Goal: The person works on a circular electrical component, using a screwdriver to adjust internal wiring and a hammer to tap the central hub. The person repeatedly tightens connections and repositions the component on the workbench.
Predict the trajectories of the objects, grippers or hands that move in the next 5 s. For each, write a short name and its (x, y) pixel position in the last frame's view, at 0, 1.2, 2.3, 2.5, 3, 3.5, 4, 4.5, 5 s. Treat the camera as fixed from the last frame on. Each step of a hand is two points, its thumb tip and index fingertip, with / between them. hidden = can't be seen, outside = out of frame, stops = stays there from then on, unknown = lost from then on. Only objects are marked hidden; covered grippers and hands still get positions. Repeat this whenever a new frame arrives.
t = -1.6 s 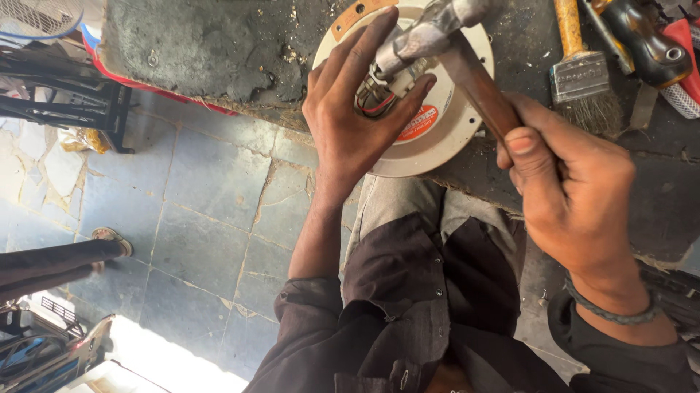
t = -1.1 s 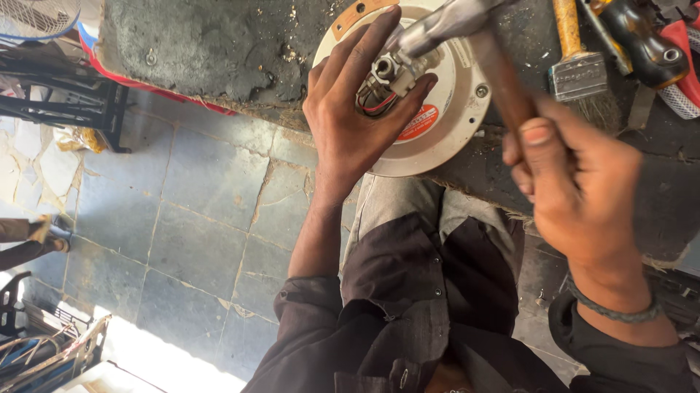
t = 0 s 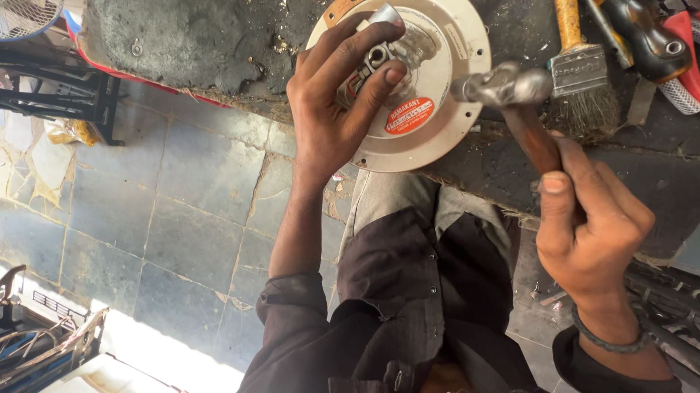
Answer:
wooden-handled ball-peen hammer: (544, 155) (468, 225) (537, 136) (540, 135) (440, 202) (420, 174) (477, 55) outside outside
left hand: (401, 72)/(389, 36) (391, 77)/(378, 52) (331, 18)/(344, 3) (328, 17)/(342, 2) (321, 26)/(338, 1) (321, 28)/(336, 5) (318, 21)/(332, 0) (318, 28)/outside (321, 30)/outside
right hand: (543, 169)/(555, 141) (466, 234)/(473, 206) (533, 149)/(550, 120) (533, 146)/(551, 121) (449, 211)/(455, 179) (421, 188)/(422, 157) (485, 93)/(494, 44) (400, 2)/outside (399, 4)/outside

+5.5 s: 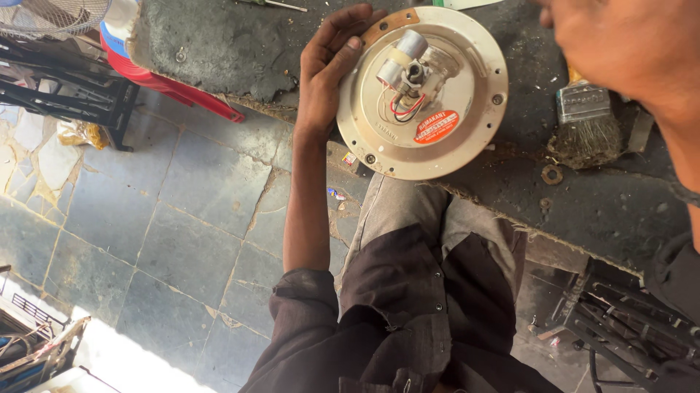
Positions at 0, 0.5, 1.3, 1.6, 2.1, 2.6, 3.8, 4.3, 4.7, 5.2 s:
wooden-handled ball-peen hammer: (493, 23) (532, 19) (584, 94) (582, 131) (539, 187) (474, 182) (526, 47) (564, 105) (568, 152) (531, 188)
left hand: (358, 42)/(367, 7) (359, 40)/(370, 13) (356, 40)/(369, 18) (357, 33)/(370, 15) (356, 31)/(369, 21) (353, 36)/(362, 29) (358, 38)/(369, 28) (357, 41)/(368, 31) stops
right hand: (532, 10)/(529, 14) (559, 14)/(553, 27) (595, 98)/(591, 83) (594, 131)/(596, 118) (540, 187)/(548, 163) (473, 189)/(479, 163) (569, 71)/(561, 61) (581, 117)/(584, 94) (571, 164)/(582, 141) (534, 189)/(544, 169)

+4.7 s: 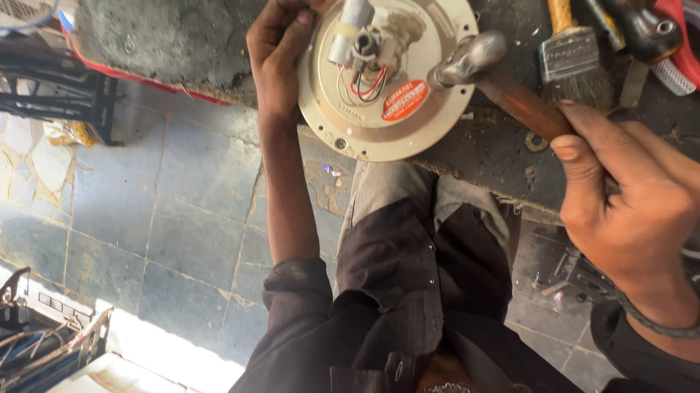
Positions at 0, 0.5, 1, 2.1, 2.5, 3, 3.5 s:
round cream fan motor: (386, 68) (390, 69) (391, 69) (391, 69) (391, 68) (400, 71) (397, 74)
wooden-handled ball-peen hammer: (549, 122) (512, 165) (456, 170) (487, 201) (633, 29) (646, 12) (610, 40)
left hand: (308, 10)/(318, 4) (306, 17)/(319, 7) (306, 21)/(316, 28) (308, 25)/(320, 15) (310, 27)/(324, 13) (314, 26)/(324, 18) (311, 21)/(323, 21)
right hand: (553, 136)/(564, 108) (515, 166)/(524, 144) (459, 180)/(465, 152) (502, 213)/(510, 187) (642, 97)/(660, 67) (650, 60)/(657, 37) (587, 117)/(592, 94)

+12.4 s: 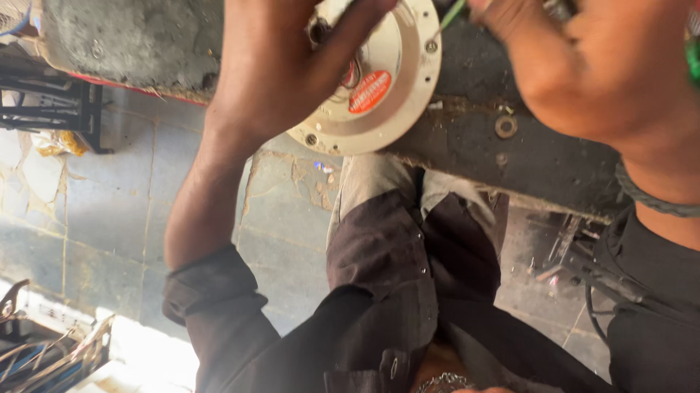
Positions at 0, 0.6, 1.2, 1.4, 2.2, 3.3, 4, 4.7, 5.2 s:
round cream fan motor: (350, 60) (351, 63) (356, 56) (353, 47) (360, 57) (369, 60) (361, 64) stops
green-handled screwdriver: (457, 9) (463, 4) (478, 8) (509, 1) (467, 54) (478, 31) (422, 76) (418, 87) (400, 76)
left hand: (368, 9)/outside (307, 40)/(328, 17) (308, 36)/(334, 17) (283, 11)/(311, 11) (296, 25)/(314, 46) (301, 36)/(321, 51) (308, 37)/(323, 54) stops
right hand: (497, 31)/(505, 26) (463, 27)/(469, 16) (479, 39)/(489, 30) (484, 51)/(495, 43) (477, 76)/(499, 47) (495, 62)/(511, 67) (435, 94)/(442, 65) (403, 95)/(411, 71) (412, 96)/(414, 64)

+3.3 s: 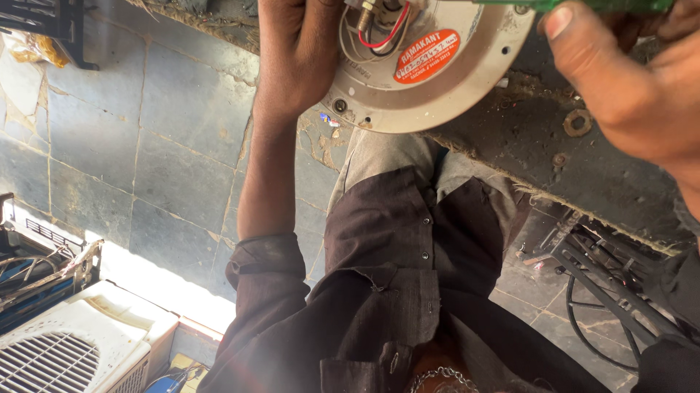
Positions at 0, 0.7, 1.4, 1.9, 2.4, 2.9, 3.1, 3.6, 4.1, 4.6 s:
round cream fan motor: (416, 22) (404, 26) (407, 28) (406, 29) (409, 30) (409, 28) (411, 29) (399, 21) (393, 20) (394, 15)
green-handled screwdriver: (552, 3) (483, 54) (480, 69) (459, 51) (471, 61) (484, 70) (458, 43) (459, 48) (453, 61) (448, 60)
left hand: outside/(357, 2) outside/(359, 5) outside/(359, 2) outside/(363, 7) outside/(358, 5) outside/(356, 5) outside/(355, 3) outside outside outside
right hand: (565, 47)/(580, 56) (494, 79)/(512, 43) (460, 76)/(475, 47) (469, 79)/(483, 38) (460, 63)/(474, 73) (477, 63)/(474, 66) (460, 64)/(481, 26) (468, 72)/(477, 43) (450, 80)/(476, 51) (457, 78)/(474, 56)

